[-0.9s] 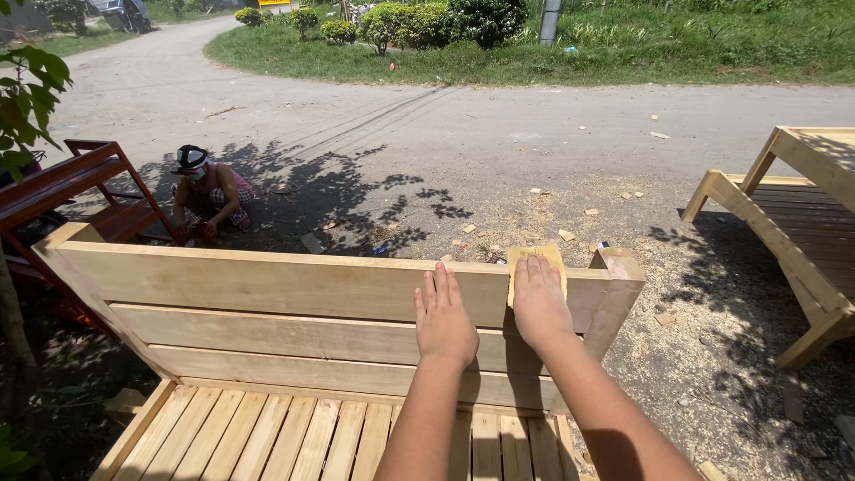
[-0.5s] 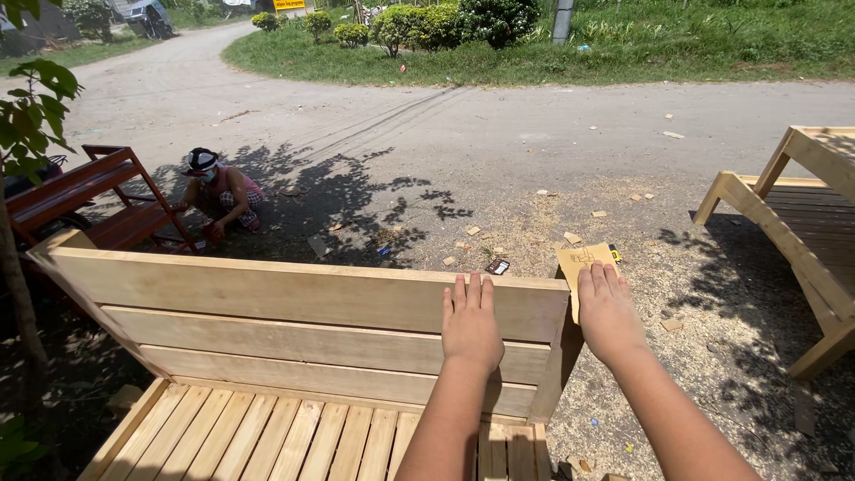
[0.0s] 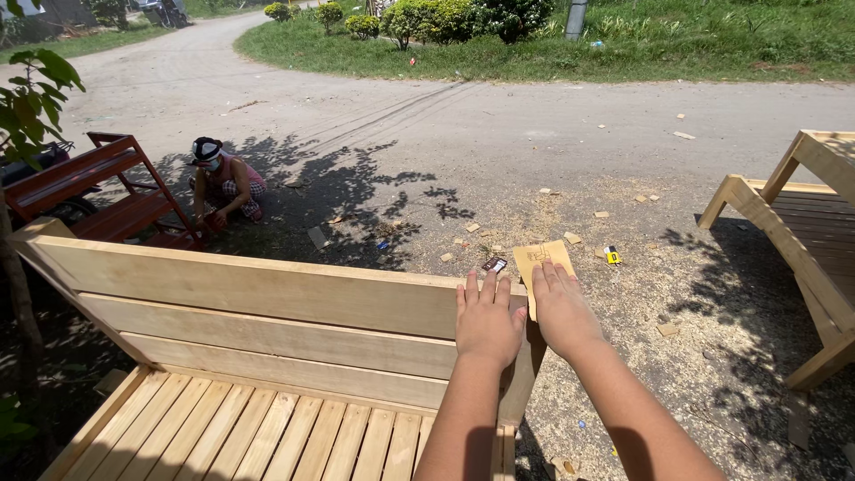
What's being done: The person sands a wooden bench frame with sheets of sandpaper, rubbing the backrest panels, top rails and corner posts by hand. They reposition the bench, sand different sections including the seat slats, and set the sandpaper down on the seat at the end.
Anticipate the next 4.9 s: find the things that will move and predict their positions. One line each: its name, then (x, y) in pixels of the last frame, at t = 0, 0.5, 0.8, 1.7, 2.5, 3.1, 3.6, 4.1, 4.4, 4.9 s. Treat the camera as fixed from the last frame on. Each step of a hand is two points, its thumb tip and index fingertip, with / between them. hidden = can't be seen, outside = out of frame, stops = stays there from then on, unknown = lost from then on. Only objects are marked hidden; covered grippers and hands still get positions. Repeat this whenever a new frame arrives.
tan sandpaper sheet: (545, 273) (531, 274) (527, 273) (534, 273) (521, 275) (506, 296) (504, 323) (490, 343) (495, 313) (497, 317)
left hand: (522, 310)/(503, 276) (484, 301)/(496, 271) (483, 307)/(498, 273) (491, 300)/(493, 265) (485, 260)/(484, 237) (474, 266)/(476, 230) (461, 299)/(468, 254) (445, 409)/(423, 382) (455, 431)/(432, 402) (458, 434)/(435, 404)
right hand: (549, 308)/(543, 273) (534, 301)/(523, 267) (535, 306)/(523, 271) (530, 311)/(523, 271) (512, 310)/(507, 275) (492, 322)/(489, 286) (499, 335)/(484, 306) (491, 353)/(473, 326) stops

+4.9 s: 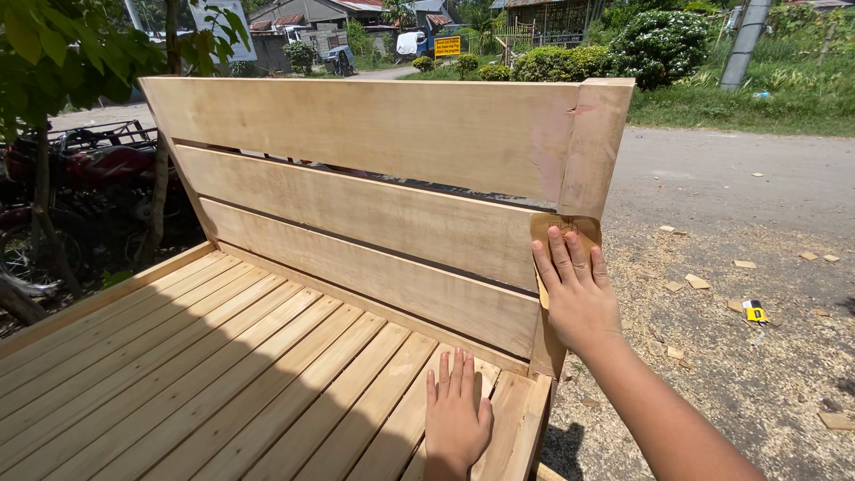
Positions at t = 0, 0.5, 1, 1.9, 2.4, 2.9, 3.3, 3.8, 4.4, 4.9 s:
tan sandpaper sheet: (565, 253) (539, 304) (528, 311) (524, 400) (501, 416) (482, 402) (417, 408) (411, 386) (367, 398) (369, 411)
left hand: (485, 400)/(464, 354) (488, 402)/(468, 352) (486, 400)/(465, 349) (484, 407)/(459, 377) (445, 445)/(434, 415) (347, 468)/(328, 436) (351, 454)/(337, 425) (352, 428)/(343, 409) (352, 424)/(346, 405) (357, 440)/(351, 414)
right hand: (554, 303)/(537, 261) (542, 333)/(520, 295) (535, 334)/(508, 302) (498, 432)/(507, 401) (465, 449)/(481, 412) (435, 430)/(453, 395) (384, 445)/(393, 407) (371, 423)/(382, 389) (335, 448)/(335, 413) (388, 358)/(394, 292)

